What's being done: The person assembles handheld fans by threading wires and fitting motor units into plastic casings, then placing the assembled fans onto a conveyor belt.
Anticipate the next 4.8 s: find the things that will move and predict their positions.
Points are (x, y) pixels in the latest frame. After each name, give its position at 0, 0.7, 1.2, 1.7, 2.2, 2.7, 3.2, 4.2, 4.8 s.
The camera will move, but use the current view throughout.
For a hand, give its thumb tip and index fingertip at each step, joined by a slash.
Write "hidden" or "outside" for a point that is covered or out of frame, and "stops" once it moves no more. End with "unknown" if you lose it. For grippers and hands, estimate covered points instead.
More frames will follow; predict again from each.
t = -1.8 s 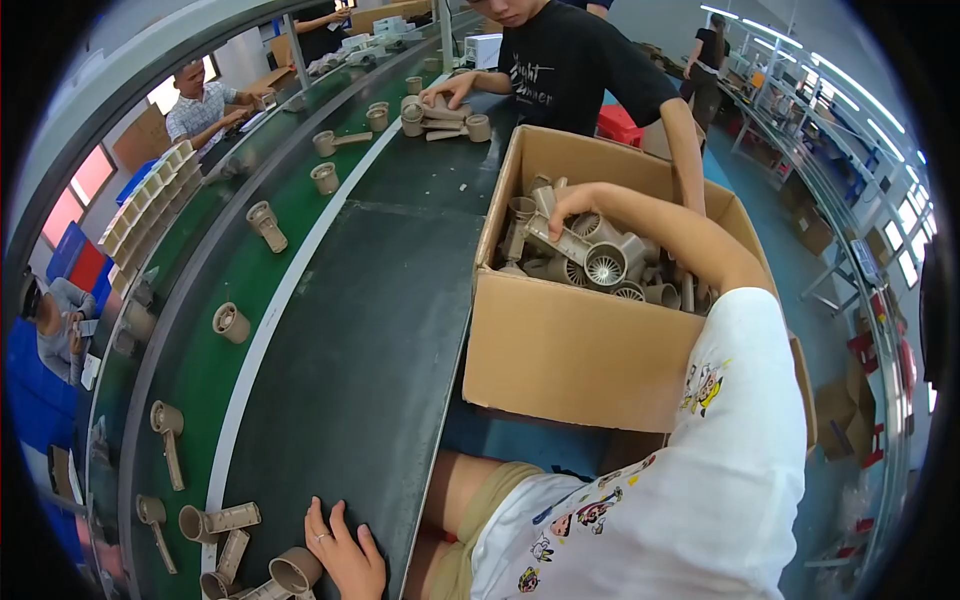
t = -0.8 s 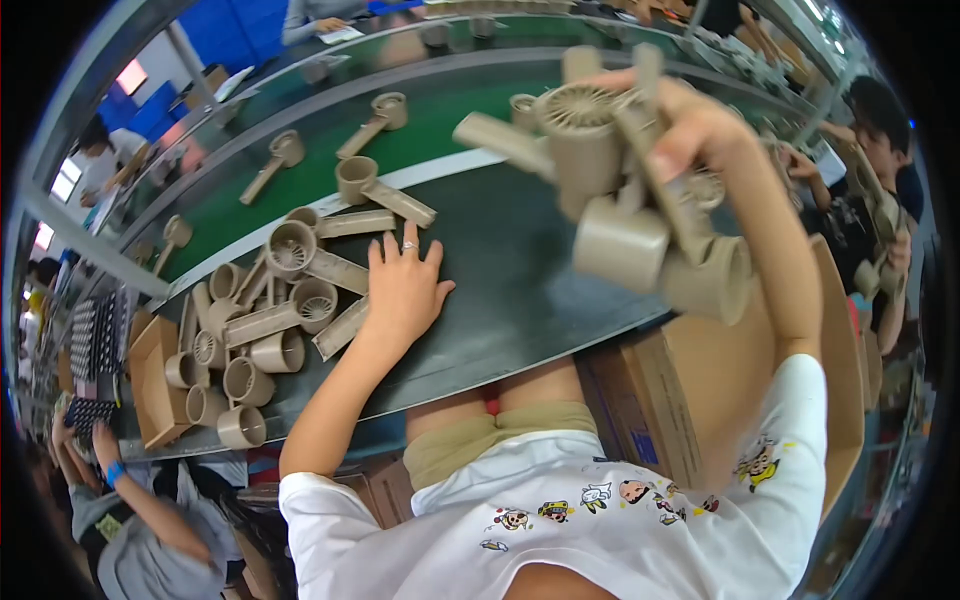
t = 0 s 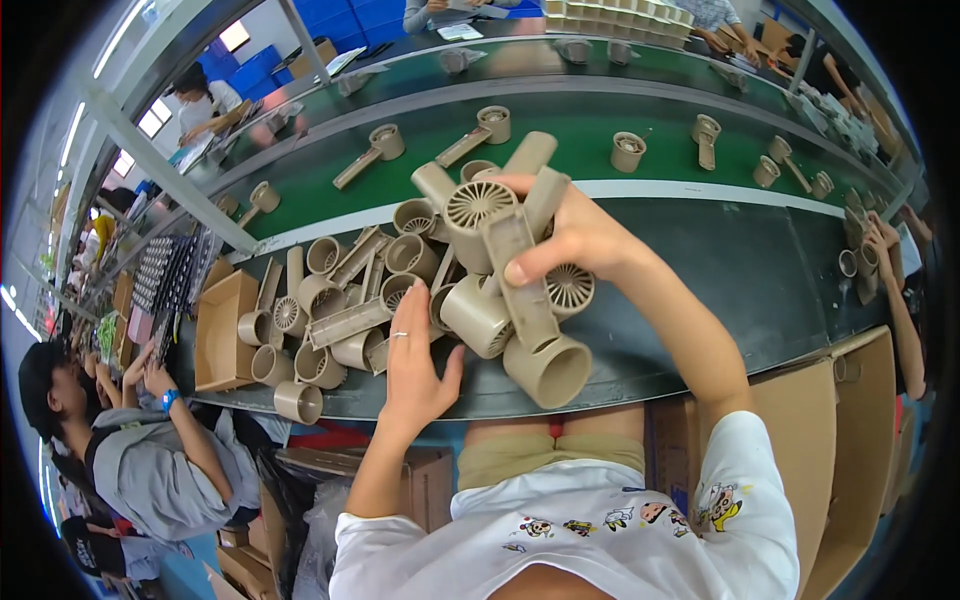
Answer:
bunch of beige fan casings: (510, 262) (460, 295) hidden hidden hidden hidden hidden hidden hidden
beige fan casing: (534, 322) (450, 364) (375, 379) (257, 273) (266, 271) hidden hidden hidden hidden
beige fan casing: (485, 214) (444, 251) (436, 283) (442, 287) (451, 288) (456, 294) (316, 240) hidden hidden
beige fan casing: hidden hidden (564, 250) (564, 250) (552, 257) (552, 281) (564, 293) (555, 288) (570, 300)
round fan motor unit with wire: (627, 151) (627, 151) (627, 151) (627, 151) (627, 151) (627, 151) (627, 151) (503, 148) (489, 168)
left hand: (465, 354)/(425, 287) (507, 393)/(469, 359) (448, 393)/(388, 378) (285, 286)/(265, 267) (293, 307)/(265, 269) (502, 356)/(512, 301) (290, 256)/(301, 222) (527, 343)/(550, 277) (545, 344)/(558, 290)
right hand: (517, 280)/(473, 194) (416, 322)/(456, 235) (447, 329)/(448, 260) (455, 321)/(450, 263) (458, 333)/(448, 297) (509, 368)/(511, 359) (523, 382)/(514, 371) (501, 169)/(496, 138) (494, 184)/(463, 156)

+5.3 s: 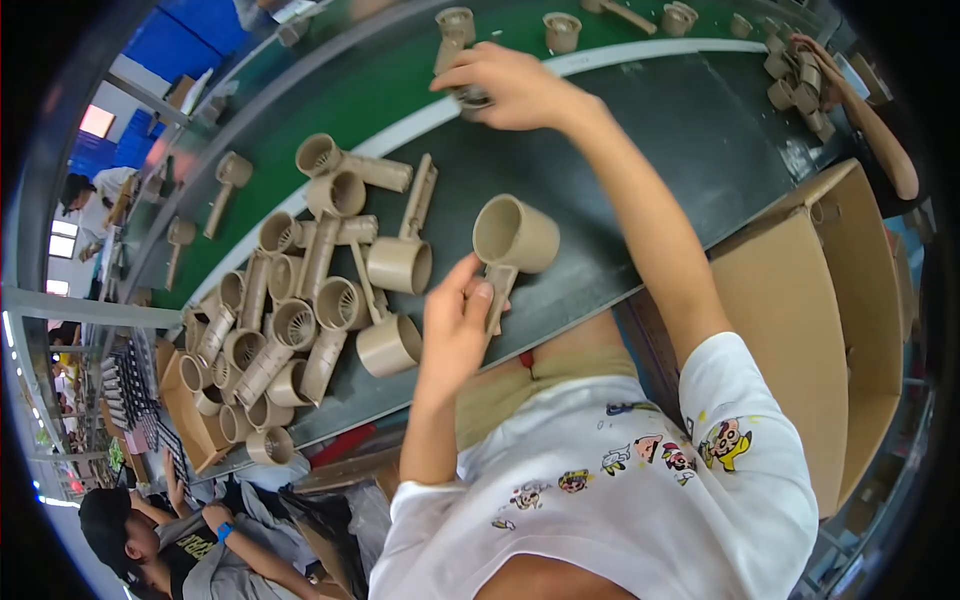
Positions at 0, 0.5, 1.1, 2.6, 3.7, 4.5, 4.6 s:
beige fan casing: (510, 247) (506, 291) (529, 267) (517, 272) (527, 263) (521, 280) (518, 280)
round fan motor unit with wire: (471, 96) (590, 195) (619, 203) (592, 343) (563, 248) (519, 249) (518, 248)
left hand: (489, 286)/(492, 255) (495, 325)/(515, 311) (489, 283)/(495, 253) (544, 371)/(556, 388) (519, 302)/(506, 270) (519, 284)/(515, 282) (516, 282)/(512, 279)
right hand: (480, 107)/(438, 86) (568, 220)/(587, 167) (602, 231)/(617, 169) (602, 377)/(592, 363) (602, 272)/(575, 248) (550, 287)/(548, 255) (545, 286)/(546, 252)

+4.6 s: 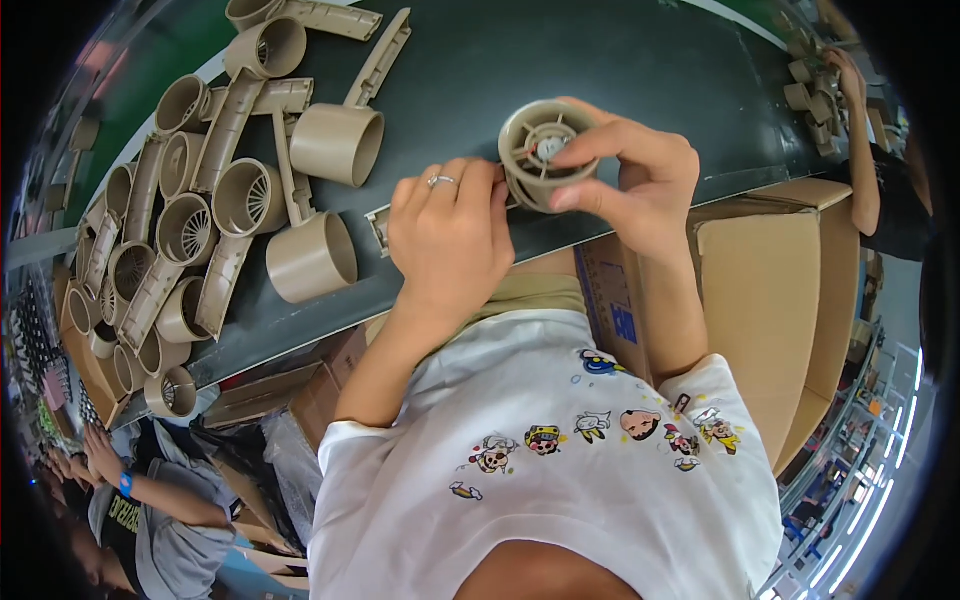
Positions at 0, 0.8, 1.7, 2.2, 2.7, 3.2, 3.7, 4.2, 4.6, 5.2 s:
beige fan casing: (507, 190) (503, 190) (500, 194) (430, 300) (98, 96) (72, 128) stops
round fan motor unit with wire: (547, 148) (554, 154) (534, 169) (476, 296) (104, 81) (74, 113) stops
beige fan casing: (285, 12) (285, 12) (285, 12) (285, 12) (285, 12) (285, 12) (264, 17) outside (461, 195) (523, 211)
round fan motor unit with wire: outside outside outside outside outside outside outside outside (632, 92) (662, 130)
left hand: (494, 191)/(491, 187) (485, 180)/(479, 183) (454, 222)/(450, 222) (365, 301)/(353, 299) (107, 116)/(117, 121) (107, 122)/(90, 132) (222, 53)/(227, 14) outside (407, 276)/(516, 18) (509, 258)/(579, 156)
right hand: (545, 205)/(558, 163) (560, 200)/(575, 171) (558, 179)/(553, 181) (523, 209)/(504, 182) (449, 44)/(436, 31) outside (306, 6)/outside (493, 27)/outside (581, 118)/(604, 50) (608, 150)/(642, 85)

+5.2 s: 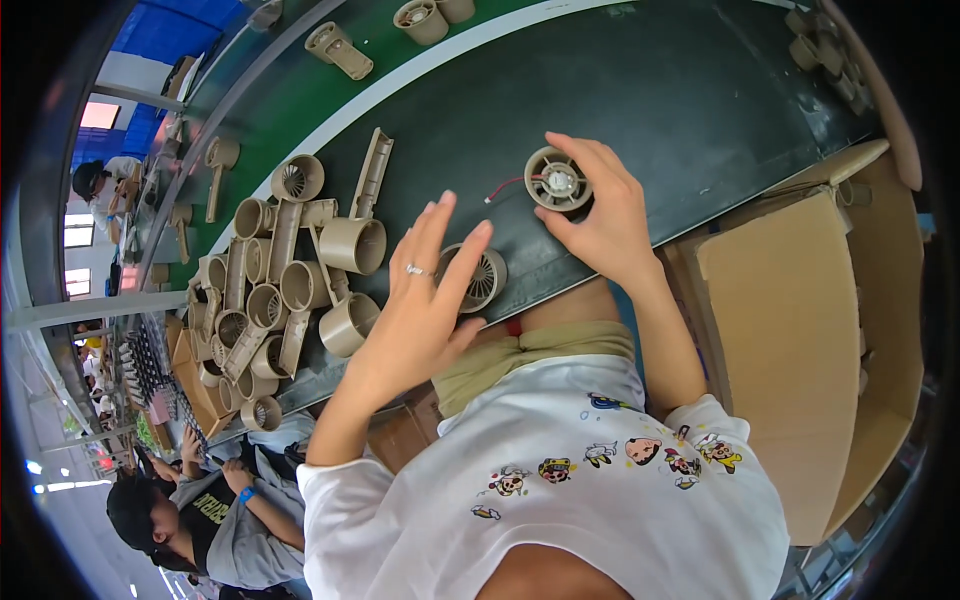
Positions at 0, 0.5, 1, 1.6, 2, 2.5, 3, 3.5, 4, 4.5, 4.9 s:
beige fan casing: (468, 282) (453, 289) (437, 296) (437, 296) (437, 296) (437, 296) (427, 300) (448, 285) (446, 291) (445, 304) (444, 296)
round fan motor unit with wire: (558, 180) (487, 285) (467, 334) (453, 354) (455, 353) (459, 343) (441, 323) (427, 285) (429, 290) (412, 296) (435, 287)
left hand: (470, 319)/(488, 231) (460, 306)/(467, 298) (411, 359)/(450, 378) (426, 364)/(438, 387) (433, 359)/(426, 388) (429, 358)/(444, 389) (449, 329)/(438, 342) (470, 313)/(440, 288) (469, 306)/(462, 298) (459, 300)/(453, 296) (460, 293)/(451, 291)
right hand: (548, 207)/(549, 137) (511, 307)/(475, 241) (490, 359)/(467, 345) (481, 377)/(452, 349) (487, 369)/(460, 344) (503, 367)/(470, 345) (496, 333)/(467, 312) (499, 296)/(464, 274) (503, 301)/(474, 282) (472, 320)/(481, 297) (498, 319)/(514, 271)

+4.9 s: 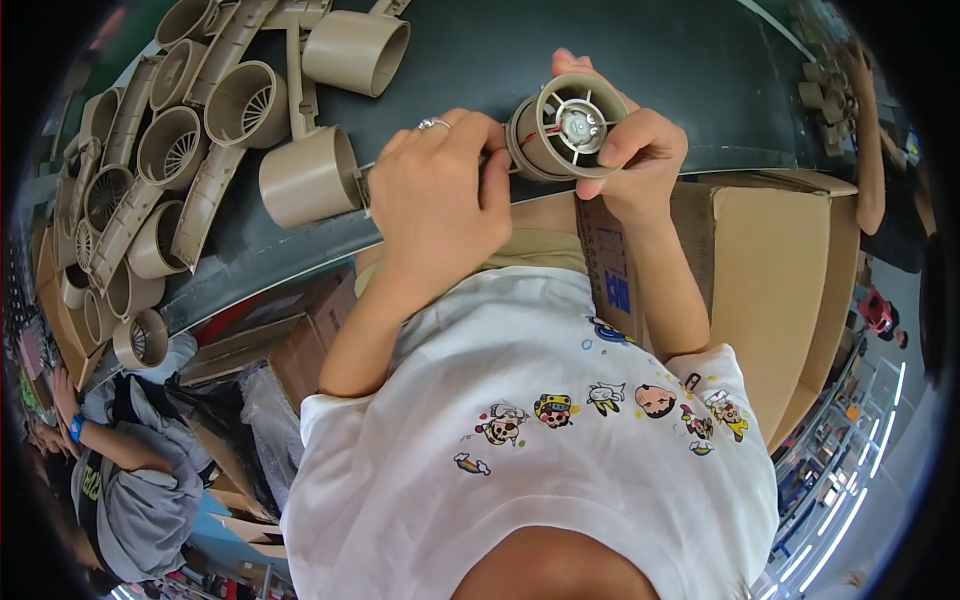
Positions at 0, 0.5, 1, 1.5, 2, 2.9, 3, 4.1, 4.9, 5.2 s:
beige fan casing: (516, 150) (507, 151) (510, 160) outside hidden hidden hidden hidden hidden hidden
round fan motor unit with wire: (576, 126) (565, 134) (553, 143) outside hidden hidden hidden hidden hidden hidden
beige fan casing: (362, 43) (362, 43) (362, 43) (362, 43) (362, 43) (362, 43) (362, 43) (362, 43) (494, 86) (522, 100)
round fan motor unit with wire: outside outside outside outside outside hidden hidden (651, 195) (744, 196) (700, 178)
left hand: (499, 159)/(491, 153) (483, 157)/(474, 149) (444, 183)/(437, 180) outside unknown
right hand: (584, 200)/(608, 149) (581, 194)/(595, 158) (568, 177)/(574, 166) (582, 157)/(562, 108) (544, 157)/(543, 134) (541, 149)/(538, 135) (542, 151)/(539, 137) (492, 231)/(498, 120) (595, 219)/(657, 128) (600, 199)/(623, 120)

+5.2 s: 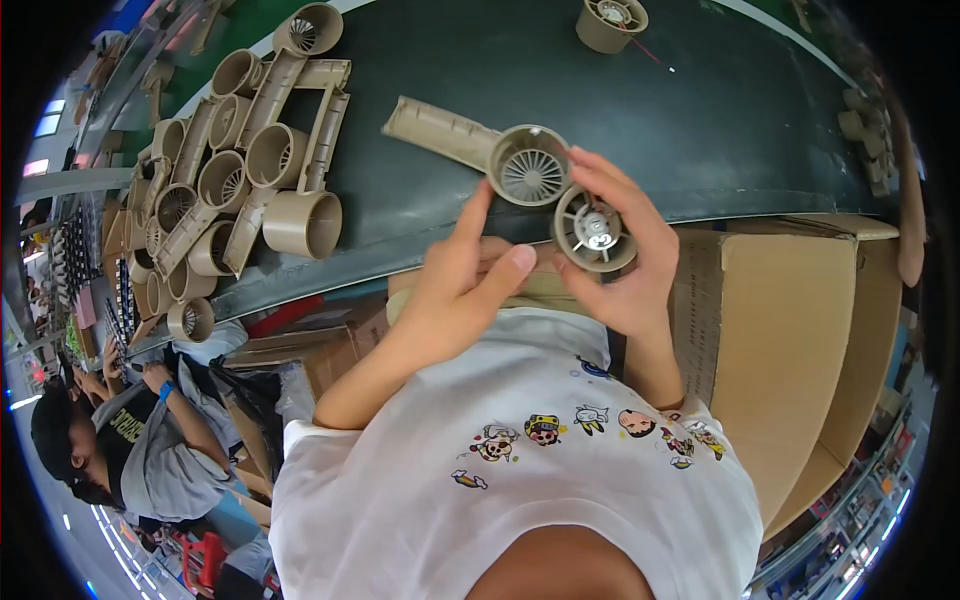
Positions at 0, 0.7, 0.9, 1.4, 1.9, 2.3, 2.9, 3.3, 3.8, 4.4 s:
beige fan casing: (502, 156) (524, 174) (521, 172) (521, 172) (521, 172) (521, 172) (521, 172) (540, 176) (525, 177) (530, 193)
round fan motor unit with wire: (595, 229) (617, 250) (580, 283) (533, 260) (521, 243) (545, 258) (548, 198) (555, 139) (494, 154) (486, 147)
left hand: (509, 242)/(501, 195) (477, 199)/(487, 164) (509, 255)/(496, 188) (507, 292)/(522, 292) (501, 293)/(514, 302) (518, 297)/(530, 308) (513, 222)/(491, 184) (502, 207)/(504, 161) (527, 208)/(521, 185) (516, 198)/(514, 193)
right hand: (573, 249)/(580, 171) (561, 306)/(636, 181) (551, 326)/(614, 201) (562, 313)/(561, 236) (532, 312)/(552, 261) (554, 339)/(582, 294) (591, 239)/(594, 217) (605, 192)/(611, 165) (568, 208)/(566, 180) (548, 208)/(581, 185)

